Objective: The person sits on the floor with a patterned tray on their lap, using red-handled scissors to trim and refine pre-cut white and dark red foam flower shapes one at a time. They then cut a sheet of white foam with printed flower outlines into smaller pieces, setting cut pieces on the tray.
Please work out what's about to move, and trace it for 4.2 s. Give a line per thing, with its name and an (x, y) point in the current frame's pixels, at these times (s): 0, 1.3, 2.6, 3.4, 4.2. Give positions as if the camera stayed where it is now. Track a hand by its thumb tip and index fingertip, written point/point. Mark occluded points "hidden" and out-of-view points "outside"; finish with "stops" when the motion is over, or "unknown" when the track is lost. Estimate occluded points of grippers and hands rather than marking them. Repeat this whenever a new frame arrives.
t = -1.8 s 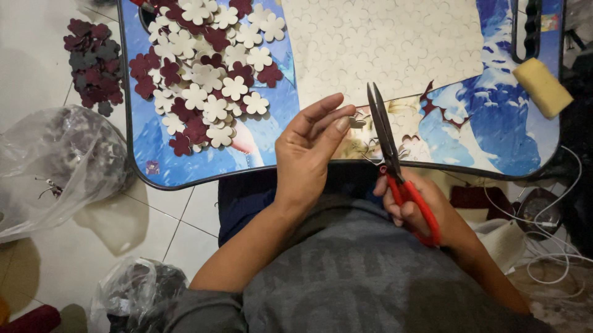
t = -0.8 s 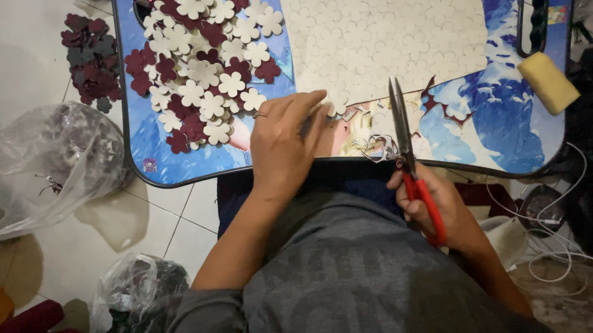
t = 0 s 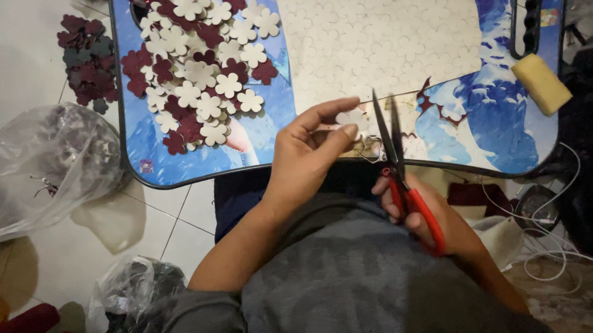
white and dark red foam flower: (351, 121) (371, 147) (366, 143) (360, 140) (365, 144)
left hand: (354, 130)/(355, 103) (370, 151)/(359, 110) (364, 144)/(350, 102) (357, 136)/(340, 99) (360, 139)/(351, 105)
right hand: (415, 219)/(379, 190) (417, 225)/(384, 199) (416, 227)/(386, 202) (416, 230)/(393, 209) (418, 220)/(375, 195)

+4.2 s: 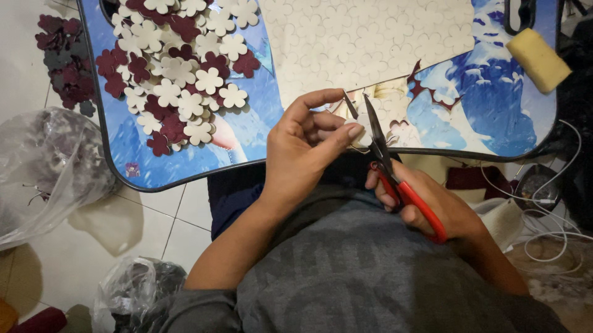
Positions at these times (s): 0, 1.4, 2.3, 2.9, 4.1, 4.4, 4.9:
white and dark red foam flower: (358, 134) (376, 134) (376, 134) (368, 130) (347, 125) (344, 128) (342, 129)
left hand: (352, 129)/(341, 95) (377, 140)/(371, 135) (376, 143)/(369, 139) (369, 140)/(362, 138) (353, 130)/(349, 121) stops
right hand: (413, 211)/(371, 185) (416, 208)/(367, 178) (410, 210)/(374, 180) (399, 207)/(380, 183) (394, 208)/(368, 180) stops

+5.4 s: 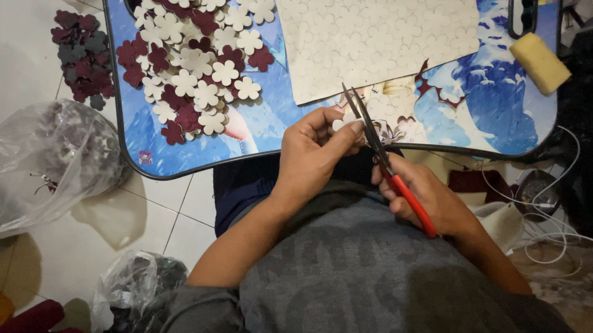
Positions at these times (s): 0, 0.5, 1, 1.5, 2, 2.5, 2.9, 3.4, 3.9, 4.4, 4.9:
red-handled scissors: (383, 161) (383, 162) (384, 163) (386, 162) (386, 164) (386, 167) (387, 169) (386, 169) (387, 171) (404, 154) (404, 152)
white and dark red foam flower: (347, 125) (345, 125) (344, 126) (348, 126) (343, 127) (343, 134) (341, 135) (339, 136) (337, 138) (331, 97) (319, 88)
left hand: (355, 127)/(354, 122) (353, 126)/(351, 121) (354, 128)/(353, 128) (355, 128)/(353, 123) (352, 131)/(351, 125) (352, 143)/(350, 137) (351, 144)/(348, 139) (350, 142)/(343, 141) (348, 147)/(342, 147) (313, 94)/(333, 91) (285, 83)/(324, 78)
right hand: (396, 206)/(379, 184) (396, 206)/(382, 186) (394, 211)/(385, 189) (399, 210)/(387, 189) (398, 211)/(388, 191) (403, 216)/(388, 189) (407, 217)/(391, 188) (404, 216)/(398, 194) (403, 218)/(409, 197) (425, 189)/(390, 174) (425, 186)/(389, 172)

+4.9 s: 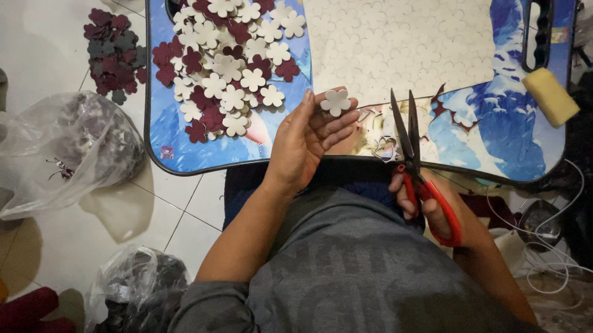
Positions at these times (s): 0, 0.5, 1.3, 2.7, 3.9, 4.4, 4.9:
red-handled scissors: (412, 169) (407, 171) (405, 171) (432, 165) (428, 172) (422, 173) (420, 172)
white and dark red foam flower: (335, 102) (345, 115) (342, 108) hidden hidden hidden hidden
white foam piece with flower outlines: hidden hidden hidden (399, 60) (407, 114) (402, 122) (399, 122)
left hand: (304, 94)/(341, 92) (347, 120)/(350, 98) (334, 111)/(329, 86) (390, 85)/(380, 69) (395, 139)/(392, 115) (387, 137)/(388, 115) (396, 135)/(383, 95)
right hand: (432, 204)/(396, 189) (416, 206)/(393, 190) (414, 205)/(393, 191) (454, 207)/(404, 186) (449, 215)/(396, 179) (448, 219)/(401, 196) (442, 218)/(398, 193)

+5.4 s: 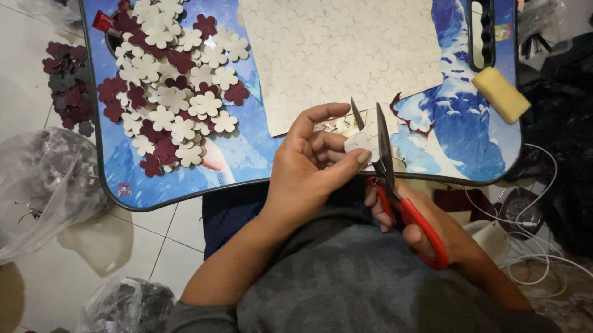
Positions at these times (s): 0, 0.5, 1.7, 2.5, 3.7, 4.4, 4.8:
left hand: (362, 155)/(346, 109) (355, 154)/(335, 105) (372, 160)/(359, 138) (375, 162)/(365, 158) (370, 162)/(361, 135) (354, 151)/(350, 126) (345, 145)/(343, 122)
right hand: (417, 229)/(369, 205) (419, 230)/(382, 215) (421, 226)/(365, 192) (406, 228)/(367, 197) (418, 229)/(366, 191) (419, 230)/(380, 212) (417, 230)/(385, 216)

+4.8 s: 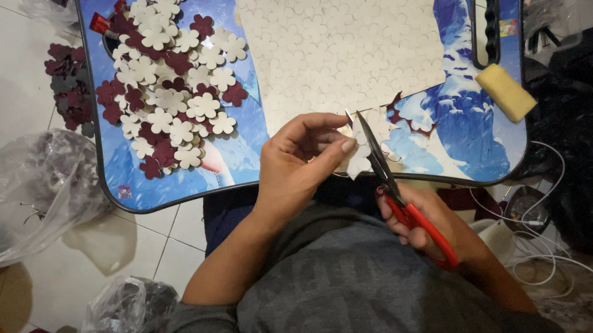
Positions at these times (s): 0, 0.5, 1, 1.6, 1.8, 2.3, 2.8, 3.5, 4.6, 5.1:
white foam offcut: hidden (385, 122) (406, 148) (406, 148) (406, 148) (406, 148) (406, 148) (406, 148) (406, 148) hidden
left hand: (346, 146)/(344, 122) (361, 148)/(343, 112) (373, 165)/(360, 127) (362, 157)/(349, 116) (366, 158)/(355, 121) (366, 157)/(357, 124) (364, 156)/(352, 120) (348, 143)/(331, 108) (362, 155)/(347, 112) (357, 150)/(337, 107)
right hand: (419, 231)/(387, 216) (416, 231)/(384, 212) (418, 233)/(370, 200) (419, 235)/(374, 208) (416, 234)/(371, 199) (417, 233)/(369, 200) (417, 233)/(377, 206) (415, 236)/(381, 214) (421, 235)/(382, 210) (420, 234)/(392, 216)

